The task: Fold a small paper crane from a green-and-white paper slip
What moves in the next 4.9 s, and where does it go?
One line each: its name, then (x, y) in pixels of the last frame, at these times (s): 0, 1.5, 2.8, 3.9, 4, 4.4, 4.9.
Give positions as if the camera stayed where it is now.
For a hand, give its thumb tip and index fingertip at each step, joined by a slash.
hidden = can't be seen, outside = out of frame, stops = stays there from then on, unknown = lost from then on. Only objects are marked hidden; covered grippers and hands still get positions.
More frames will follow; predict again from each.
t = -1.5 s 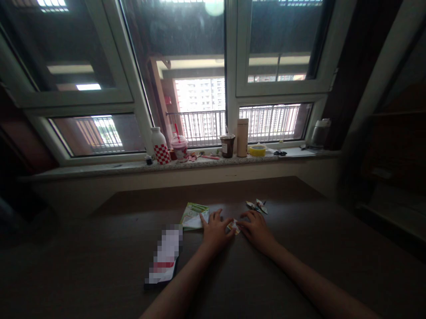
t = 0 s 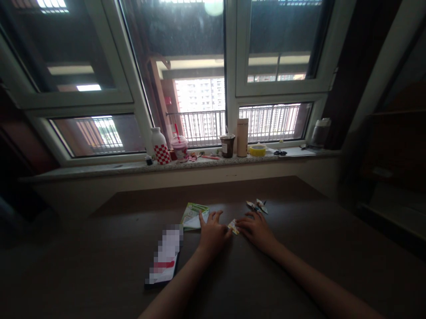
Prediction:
left hand: (232, 229)/(229, 230) (236, 233)/(234, 223) (236, 233)/(238, 225) (233, 229)/(232, 225) stops
right hand: (239, 229)/(235, 224) (247, 226)/(239, 223) (239, 222)/(240, 222) stops

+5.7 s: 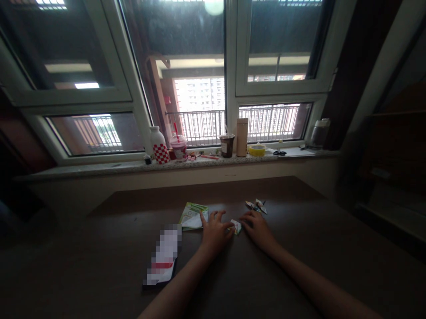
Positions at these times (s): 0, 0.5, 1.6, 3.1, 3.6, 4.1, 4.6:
right hand: (242, 221)/(238, 220) (239, 223)/(238, 224) (238, 229)/(238, 225) (239, 226)/(239, 227) (239, 225)/(239, 225) stops

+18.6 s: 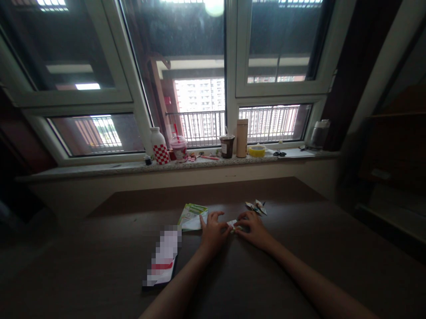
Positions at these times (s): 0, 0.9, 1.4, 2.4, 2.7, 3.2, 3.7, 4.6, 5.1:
right hand: (235, 230)/(234, 227) (240, 222)/(241, 223) (238, 225)/(239, 222) (237, 226)/(234, 225) (238, 225)/(235, 226) (239, 231)/(232, 228) stops

